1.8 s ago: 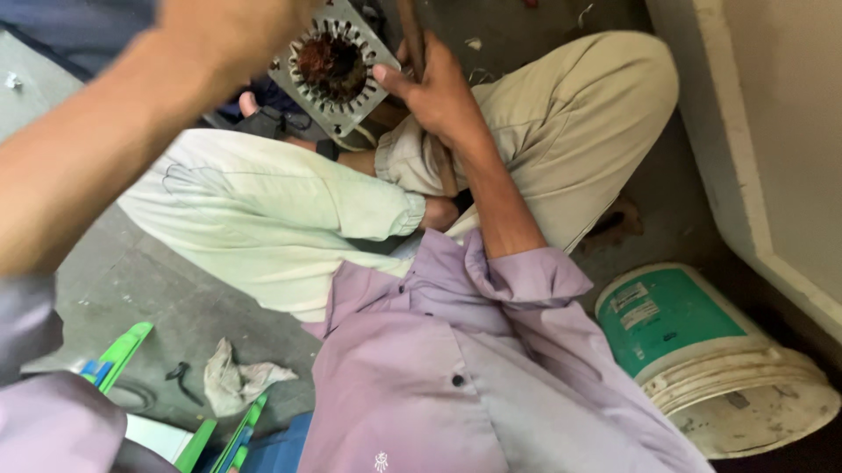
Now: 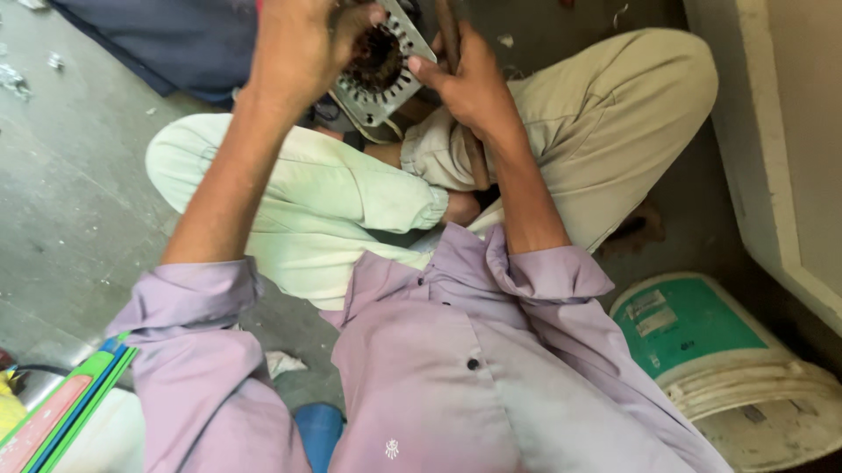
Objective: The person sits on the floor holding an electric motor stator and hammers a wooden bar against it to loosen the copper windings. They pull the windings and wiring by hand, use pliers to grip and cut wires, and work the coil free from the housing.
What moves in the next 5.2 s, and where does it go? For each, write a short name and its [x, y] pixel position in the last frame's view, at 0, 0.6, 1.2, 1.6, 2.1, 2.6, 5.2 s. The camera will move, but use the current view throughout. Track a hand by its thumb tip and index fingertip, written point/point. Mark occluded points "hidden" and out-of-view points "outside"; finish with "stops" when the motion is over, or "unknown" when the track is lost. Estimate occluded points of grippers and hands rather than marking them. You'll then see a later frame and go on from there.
square steel stator core: [375, 62] [387, 46] [405, 52] [399, 48] [393, 43] [393, 37] [373, 60]
wooden-handled hammer: [451, 46] [463, 65] [628, 125] [585, 33] [737, 120] [490, 45] [459, 39]
copper winding bundle: [372, 55] [384, 46] [402, 48] [398, 47] [393, 46] [393, 41] [362, 54]
left hand: [370, 14]/[366, 2] [412, 97]/[315, 0] [429, 87]/[338, 1] unknown
right hand: [415, 65]/[441, 55] [470, 90]/[478, 92] [512, 134]/[499, 78] [558, 85]/[541, 54] [550, 112]/[516, 106] [489, 70]/[499, 102] [419, 64]/[444, 66]

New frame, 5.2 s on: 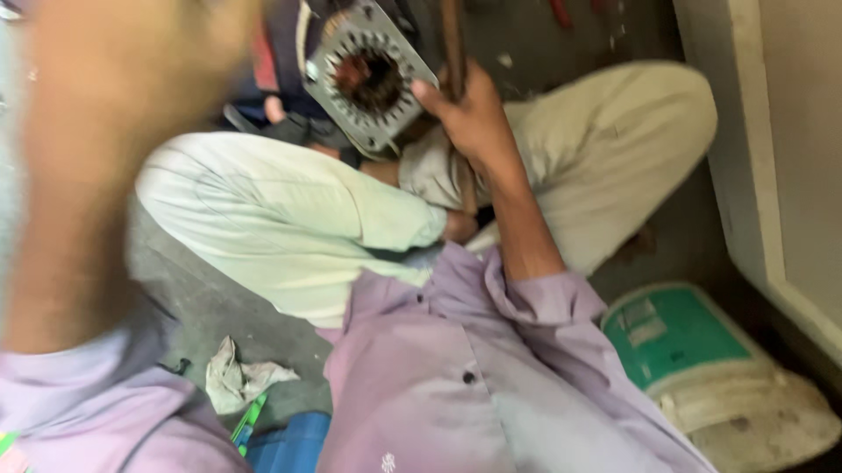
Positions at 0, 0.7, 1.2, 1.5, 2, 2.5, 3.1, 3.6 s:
square steel stator core: [368, 79] [384, 87] [380, 95] [379, 96] [383, 93] [366, 82] [380, 59] [378, 63]
wooden-handled hammer: [454, 59] [484, 59] [476, 62] [471, 67] [470, 69] [494, 48] [425, 60] [555, 42]
copper winding bundle: [358, 74] [373, 89] [372, 92] [372, 91] [382, 93] [366, 85] [377, 60] [378, 65]
left hand: [254, 1]/[232, 14] [307, 83]/[298, 38] [321, 85]/[322, 28] [330, 86]/[332, 32] [347, 87]/[352, 33] [358, 74]/[305, 9] [431, 109]/[298, 33] [428, 109]/[306, 38]
right hand: [414, 84]/[438, 84] [448, 106]/[474, 102] [440, 114]/[463, 106] [433, 122]/[454, 113] [433, 120]/[456, 112] [483, 86]/[479, 96] [445, 98]/[464, 104] [523, 108]/[506, 122]

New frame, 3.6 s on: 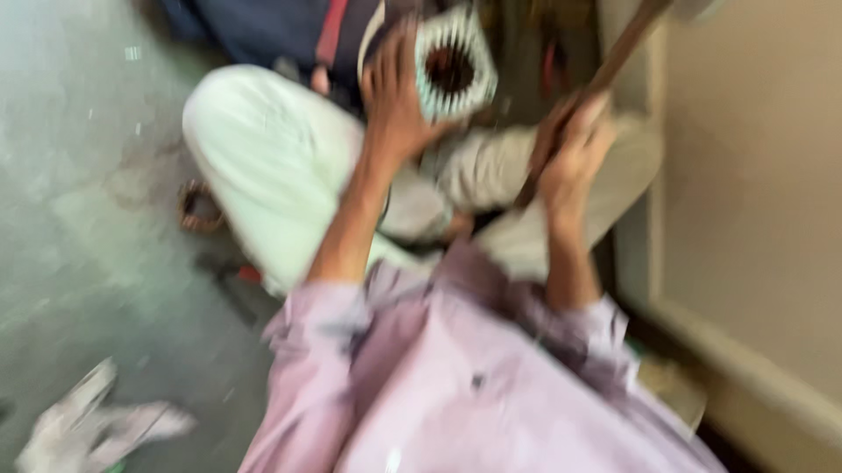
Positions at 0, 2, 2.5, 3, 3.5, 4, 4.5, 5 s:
square steel stator core: [450, 66] [420, 92] [365, 145] [398, 139] [402, 138] [394, 145] stops
wooden-handled hammer: [612, 68] [490, 96] [423, 157] [466, 136] [460, 134] [454, 136] [455, 137] [470, 121]
thin metal punch: hidden hidden [321, 75] [336, 66] [334, 70] [320, 73] [326, 72] [337, 1]
copper winding bundle: [449, 67] [413, 83] [390, 119] [419, 99] [417, 100] [410, 107] [412, 110] [419, 109]
left hand: [469, 117]/[404, 25] outside [296, 78]/[328, 91] [305, 57]/[339, 78] [299, 67]/[332, 89] [288, 71]/[326, 89] [292, 69]/[326, 89] [334, 18]/[338, 47]
right hand: [583, 108]/[549, 126] [454, 124]/[465, 115] [418, 192]/[443, 159] [435, 181]/[451, 154] [435, 179]/[446, 149] [429, 183]/[444, 151] [428, 187]/[446, 153] [440, 172]/[457, 141]

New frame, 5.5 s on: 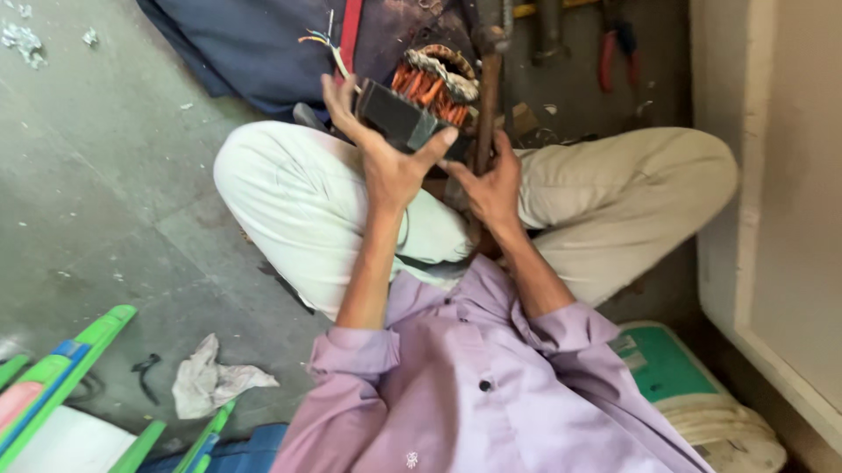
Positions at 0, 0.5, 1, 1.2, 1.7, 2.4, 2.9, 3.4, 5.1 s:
square steel stator core: [405, 121] [395, 121] [385, 111] [390, 119] [382, 123] [403, 118] [411, 131] [395, 141] [397, 87]
wooden-handled hammer: [489, 105] [555, 145] [816, 325] [490, 132] [576, 73] outside [685, 157] [525, 73] outside
thin metal punch: [330, 33] [327, 52] [319, 66] [320, 75] hidden hidden hidden [307, 87] hidden
copper winding bundle: [434, 87] [423, 76] [409, 88] [411, 95] [420, 98] [431, 90] [465, 124] [437, 109] [433, 49]
left hand: [452, 140]/[332, 88] [376, 106]/[330, 60] [375, 96]/[307, 74] [387, 99]/[312, 73] [404, 111]/[315, 80] [393, 113]/[346, 62] [385, 119]/[417, 75] [313, 131]/[409, 82] [378, 89]/[420, 65]
right hand: [449, 163]/[475, 132] [542, 194]/[527, 162] [647, 255]/[624, 236] [525, 184]/[537, 188] [600, 159]/[599, 174] [788, 436]/[755, 348] [542, 205]/[588, 160] [469, 139]/[491, 110] outside/[840, 159]

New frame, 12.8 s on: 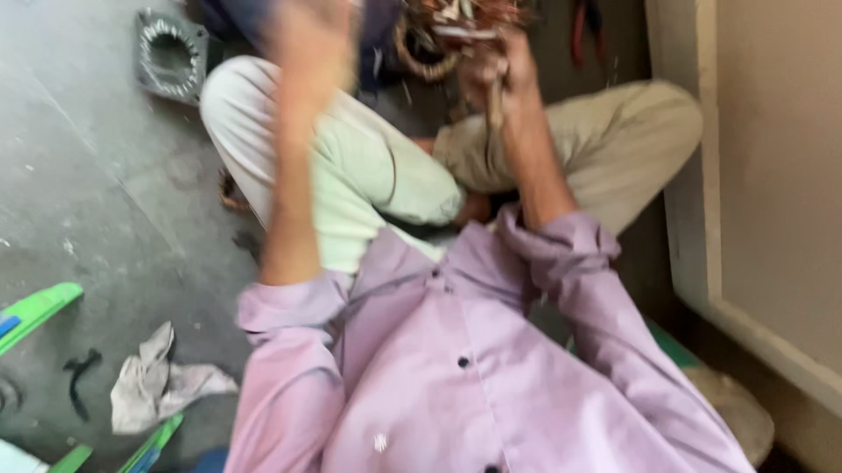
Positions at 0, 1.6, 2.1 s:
wooden-handled hammer: [495, 92] [709, 109] [717, 130]
dark stator with copper coil: [426, 53] hidden [408, 39]
right hand: [490, 1]/[482, 16] [569, 148]/[597, 130] [609, 165]/[594, 148]

